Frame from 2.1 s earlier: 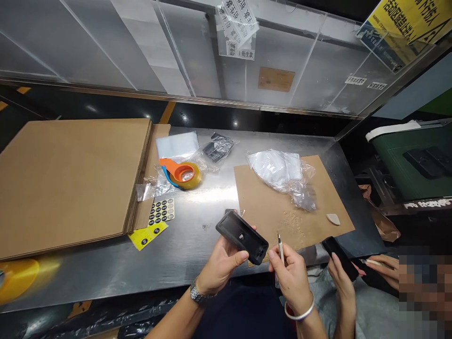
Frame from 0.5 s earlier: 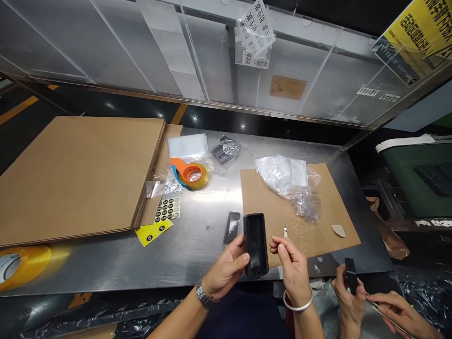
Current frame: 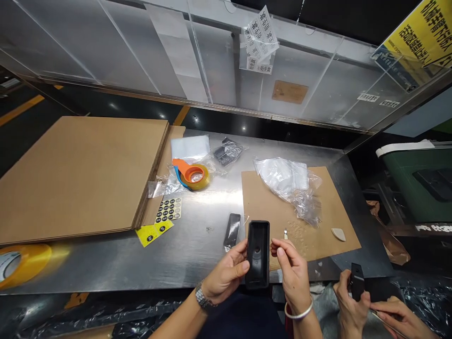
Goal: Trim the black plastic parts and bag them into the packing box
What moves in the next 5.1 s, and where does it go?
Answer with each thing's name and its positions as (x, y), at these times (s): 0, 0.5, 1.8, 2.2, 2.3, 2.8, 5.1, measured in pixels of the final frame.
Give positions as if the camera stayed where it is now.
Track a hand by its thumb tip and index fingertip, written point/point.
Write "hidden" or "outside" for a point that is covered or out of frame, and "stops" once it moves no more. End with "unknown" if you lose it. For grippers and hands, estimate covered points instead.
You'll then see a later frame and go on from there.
black plastic shell: (258, 253) (263, 275) (267, 260) (265, 254) (262, 257) (262, 255) (266, 232)
left hand: (252, 265)/(263, 241) (253, 275)/(272, 259) (259, 277)/(271, 247) (262, 273)/(265, 251) (259, 259)/(266, 249) (256, 252)/(266, 251) (271, 224)/(271, 222)
right hand: (278, 250)/(271, 242) (272, 244)/(268, 232) (286, 233)/(275, 235) (279, 230)/(272, 232) (279, 230)/(272, 229) (278, 231)/(272, 225) (306, 185)/(302, 186)

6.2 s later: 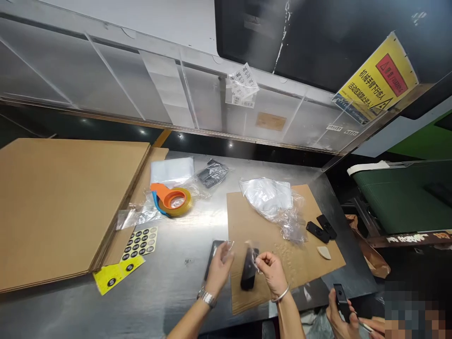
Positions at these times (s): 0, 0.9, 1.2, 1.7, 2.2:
black plastic shell: (249, 268) (252, 271) (251, 271) (249, 283) (252, 274)
small clear plastic bag: (244, 254) (232, 250) (233, 248) (238, 248) (248, 265)
left hand: (237, 252)/(236, 246) (224, 255)/(228, 249) (230, 250)/(232, 244) (238, 263)/(242, 257) (250, 285)/(255, 280)
right hand: (255, 260)/(256, 265) (254, 269)/(254, 267) (253, 275)/(253, 278) (253, 281)/(253, 292) (258, 276)/(256, 273)

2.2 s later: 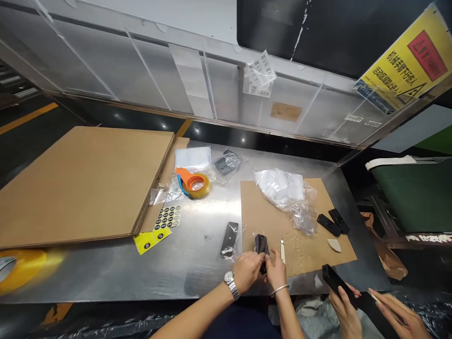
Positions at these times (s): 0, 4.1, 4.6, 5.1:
black plastic shell: (262, 252) outside outside outside
small clear plastic bag: (259, 245) outside outside outside
bagged black plastic shell: (230, 239) hidden hidden outside
right hand: (268, 255)/(266, 253) outside outside outside

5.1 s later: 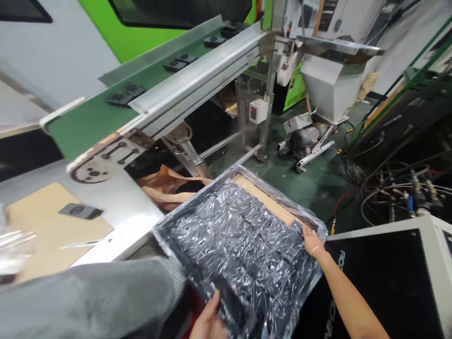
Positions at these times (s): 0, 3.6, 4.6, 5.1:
black plastic shell: (81, 211) (81, 211) (81, 211) (103, 206)

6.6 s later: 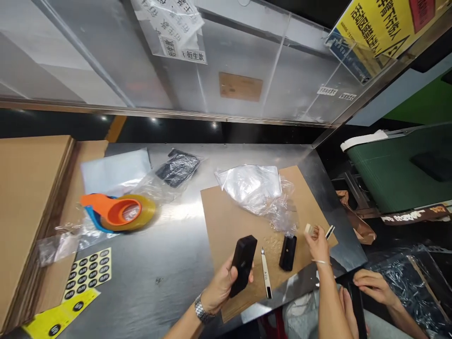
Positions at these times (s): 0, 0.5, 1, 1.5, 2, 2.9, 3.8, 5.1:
black plastic shell: (242, 266) (235, 315) outside (225, 338) outside (198, 327) hidden (200, 332)
beige wedge-shaped pad: (309, 230) (260, 289) (254, 292) (246, 277) (238, 289) (226, 315) (217, 326) (232, 288)
left hand: (237, 266)/(253, 262) (238, 330)/(252, 289) (225, 308)/(247, 323) (223, 296)/(230, 301) (216, 298)/(233, 312) (203, 281)/(217, 294) unknown
right hand: (306, 233)/(310, 225) (264, 317)/(254, 285) (257, 318)/(253, 283) (247, 301)/(247, 276) (241, 304)/(232, 286) outside/(213, 321) outside/(209, 324) (229, 302)/(220, 281)

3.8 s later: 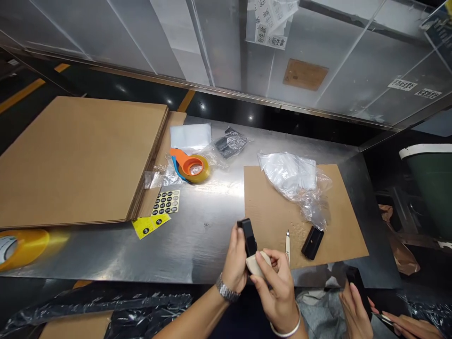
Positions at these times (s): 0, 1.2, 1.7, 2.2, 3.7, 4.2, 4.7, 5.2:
black plastic shell: hidden (257, 253) (256, 261) (256, 261) (258, 256) (256, 274) (249, 288) (242, 270)
beige wedge-shaped pad: (257, 264) (271, 243) (310, 232) (342, 219) hidden (341, 231) stops
right hand: (261, 274)/(259, 253) (271, 249)/(267, 230) (309, 235)/(311, 221) (337, 218)/(340, 217) unknown

